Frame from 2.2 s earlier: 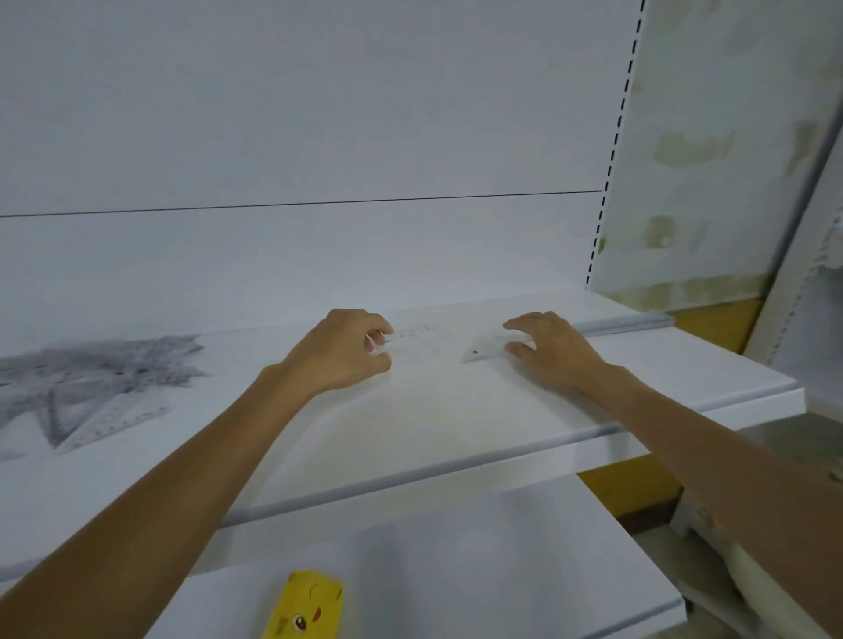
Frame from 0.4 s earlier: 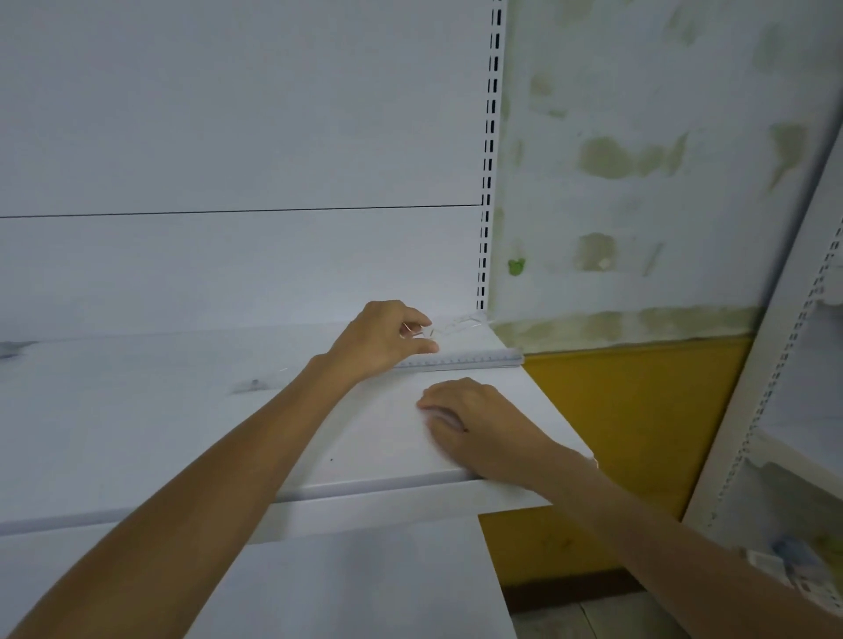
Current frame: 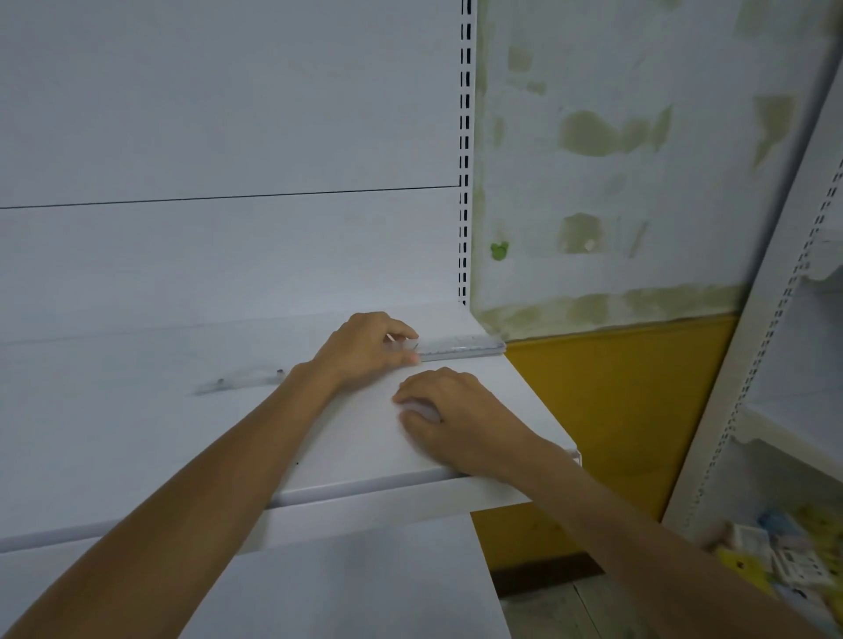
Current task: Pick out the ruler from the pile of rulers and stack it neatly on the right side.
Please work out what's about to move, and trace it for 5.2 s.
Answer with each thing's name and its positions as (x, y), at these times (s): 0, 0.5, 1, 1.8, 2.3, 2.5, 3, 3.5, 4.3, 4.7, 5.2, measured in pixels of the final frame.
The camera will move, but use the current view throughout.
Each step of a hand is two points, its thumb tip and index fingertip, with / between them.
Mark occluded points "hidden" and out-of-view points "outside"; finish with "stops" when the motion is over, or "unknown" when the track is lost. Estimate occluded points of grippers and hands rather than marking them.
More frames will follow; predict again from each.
long clear triangle ruler: hidden hidden hidden hidden hidden outside outside outside outside outside (31, 348)
clear triangle ruler: hidden hidden hidden hidden hidden hidden outside outside outside (139, 355) (220, 372)
left hand: (421, 358)/(419, 336) (409, 344)/(404, 330) outside outside outside outside outside outside outside (25, 355)/(5, 303) (38, 359)/(15, 327)
right hand: (399, 401)/(387, 386) (403, 402)/(391, 390) outside outside outside outside outside outside outside (169, 357)/(182, 304) (233, 381)/(251, 333)

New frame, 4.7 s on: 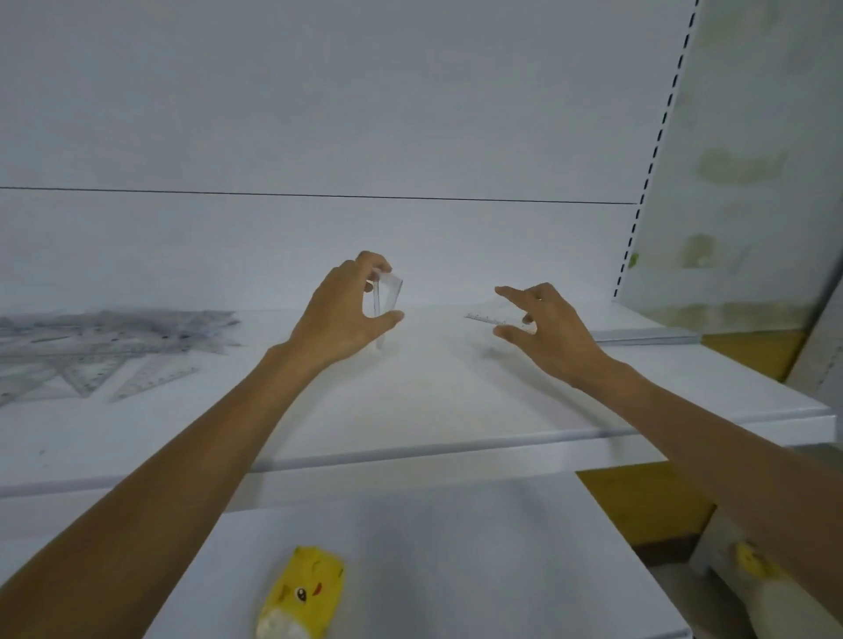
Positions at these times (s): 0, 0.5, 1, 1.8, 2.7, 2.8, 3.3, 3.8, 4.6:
long clear triangle ruler: (386, 298) (398, 309) (398, 334) (392, 350) (377, 356) stops
clear triangle ruler: (501, 319) (514, 340) (509, 344) (522, 346) stops
left hand: (403, 314)/(387, 272) (412, 318)/(377, 292) (404, 330)/(380, 321) (400, 356)/(403, 342) (344, 328)/(354, 316) (294, 330)/(306, 323) outside outside outside
right hand: (495, 324)/(495, 283) (506, 350)/(502, 313) (507, 346)/(490, 333) (449, 390)/(426, 375) (429, 376)/(416, 363) (388, 342)/(378, 331) outside (69, 341)/(90, 319) (18, 289)/(33, 300)

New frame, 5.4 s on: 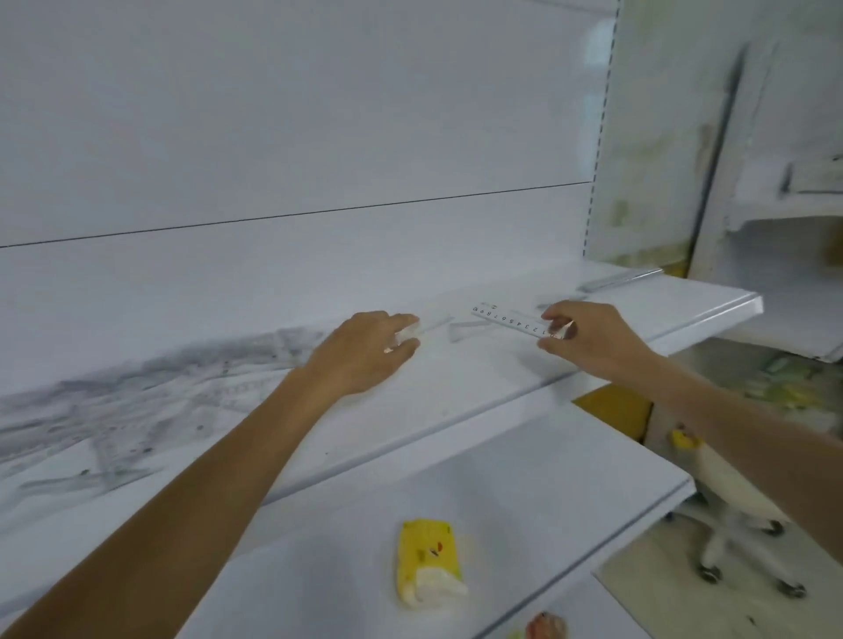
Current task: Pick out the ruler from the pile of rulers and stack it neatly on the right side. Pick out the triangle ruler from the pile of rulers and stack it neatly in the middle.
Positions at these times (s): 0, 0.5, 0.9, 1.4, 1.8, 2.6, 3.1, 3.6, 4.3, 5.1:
clear straight ruler with bold numbers: (514, 320) (718, 280) (692, 265) (663, 248) (666, 257) (725, 241) (725, 241) hidden hidden hidden
clear straight ruler: (424, 328) (600, 311) (612, 299) (591, 283) (571, 295) (588, 260) (605, 270) (613, 279) stops
left hand: (415, 334)/(419, 310) (617, 315)/(615, 290) (619, 306)/(613, 288) (615, 286)/(602, 270) (605, 295)/(587, 286) (614, 264)/(598, 256) (635, 269)/(617, 258) (633, 273)/(623, 269) (574, 269)/(561, 264) (205, 559)/(186, 524)
right hand: (536, 341)/(539, 319) (701, 301)/(696, 280) (675, 286)/(670, 268) (638, 270)/(628, 257) (624, 277)/(610, 268) (664, 284)/(647, 287) (667, 280)/(648, 283) (667, 280)/(649, 281) (612, 258)/(595, 249) (274, 425)/(243, 423)

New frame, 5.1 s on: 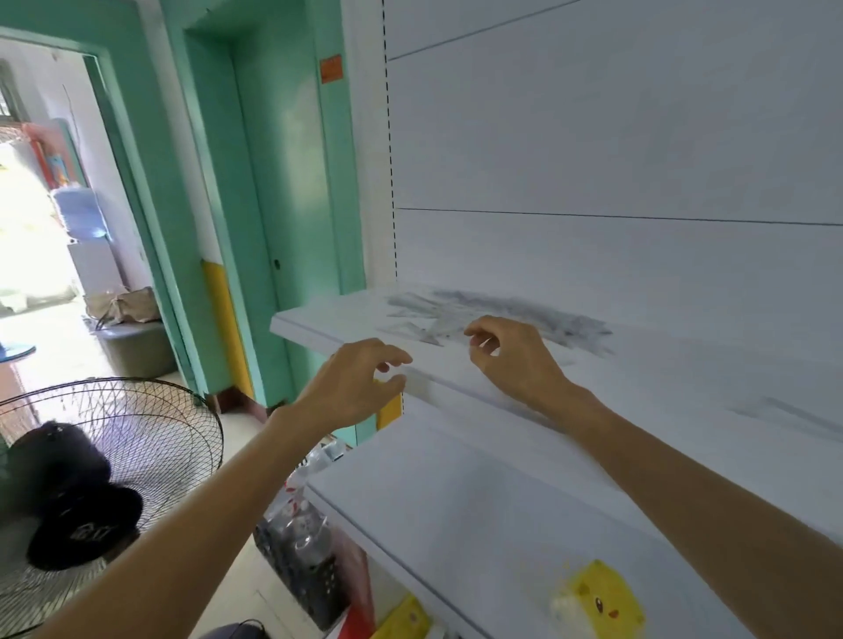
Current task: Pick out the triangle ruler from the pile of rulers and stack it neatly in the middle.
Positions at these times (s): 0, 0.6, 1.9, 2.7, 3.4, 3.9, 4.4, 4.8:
long clear triangle ruler: hidden (419, 333) (410, 329) (819, 406) outside outside (818, 379) (826, 419)
clear triangle ruler: hidden hidden (451, 310) outside outside outside outside outside
left hand: (403, 375)/(410, 359) (394, 329)/(398, 321) (393, 330)/(417, 320) (800, 431)/(784, 384) outside outside (798, 384)/(790, 364) (816, 414)/(807, 386)
right hand: (472, 346)/(461, 335) (457, 300)/(463, 300) (481, 323)/(468, 299) outside outside outside outside outside

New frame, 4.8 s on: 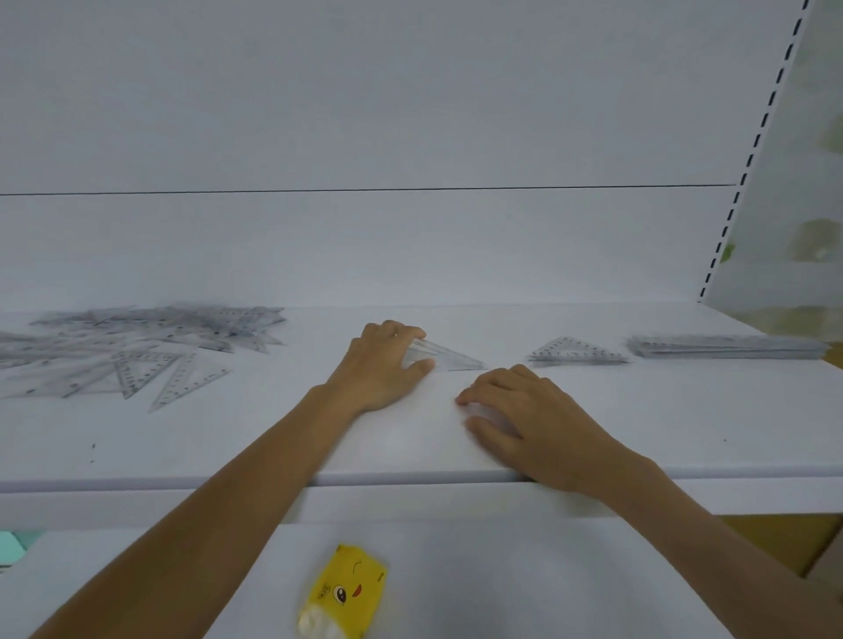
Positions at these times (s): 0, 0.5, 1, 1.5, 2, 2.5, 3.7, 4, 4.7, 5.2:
clear straight ruler: hidden hidden hidden hidden outside outside outside outside (464, 341) (473, 291)
clear triangle ruler: hidden hidden hidden hidden hidden (103, 335) (137, 308) (272, 323) (604, 334) (572, 343)
left hand: (430, 354)/(425, 329) (430, 362)/(426, 340) (298, 346)/(302, 322) outside outside outside/(17, 339) outside (111, 317)/(121, 300) (428, 349)/(426, 335) (427, 320)/(428, 310)
right hand: (463, 412)/(449, 394) (466, 411)/(449, 394) (384, 354)/(377, 340) (105, 329)/(107, 306) (99, 336)/(107, 320) (118, 329)/(112, 329) (142, 308)/(155, 312) (273, 325)/(279, 308) (603, 340)/(605, 322) (567, 348)/(567, 327)

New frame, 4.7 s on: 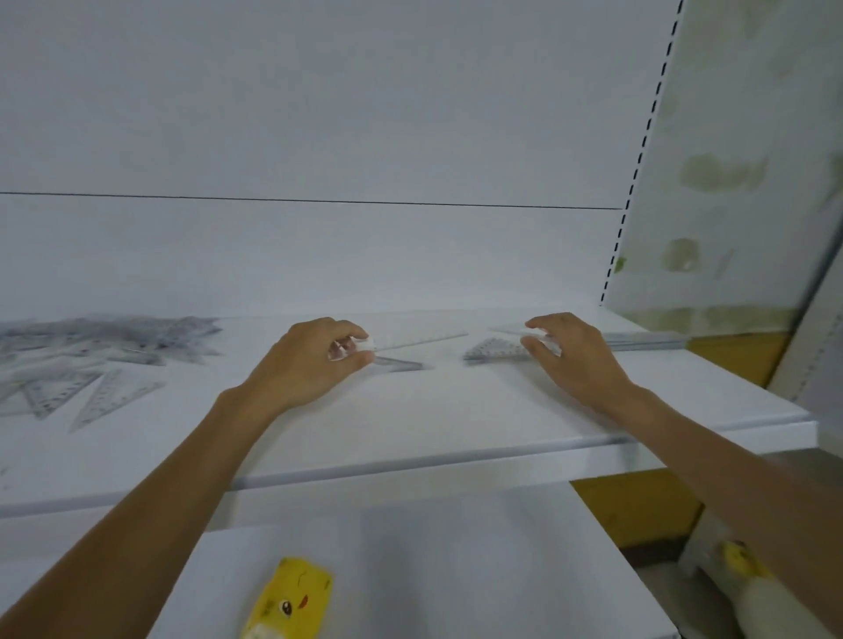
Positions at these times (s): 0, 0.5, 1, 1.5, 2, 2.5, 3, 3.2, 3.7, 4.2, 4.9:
clear straight ruler: (408, 339) (414, 297) (508, 288) (740, 277) (769, 293) (753, 320) (817, 329) (817, 329) hidden hidden hidden
clear triangle ruler: (524, 333) (499, 343) (498, 351) (498, 351) (498, 351) (498, 351) (498, 351) (498, 351) (498, 351) hidden hidden
left hand: (372, 353)/(369, 340) (370, 325)/(371, 317) (427, 315)/(427, 305) (587, 298)/(582, 290) (620, 313)/(609, 305) (615, 339)/(606, 330) (608, 322)/(599, 307) (518, 325)/(518, 316) outside outside outside
right hand: (524, 339)/(525, 323) (495, 348)/(495, 330) (529, 333)/(522, 322) (669, 343)/(653, 330) (665, 365)/(643, 359) (663, 365)/(641, 357) (658, 358)/(641, 352) (582, 319)/(567, 312) (132, 408)/(111, 395) outside outside

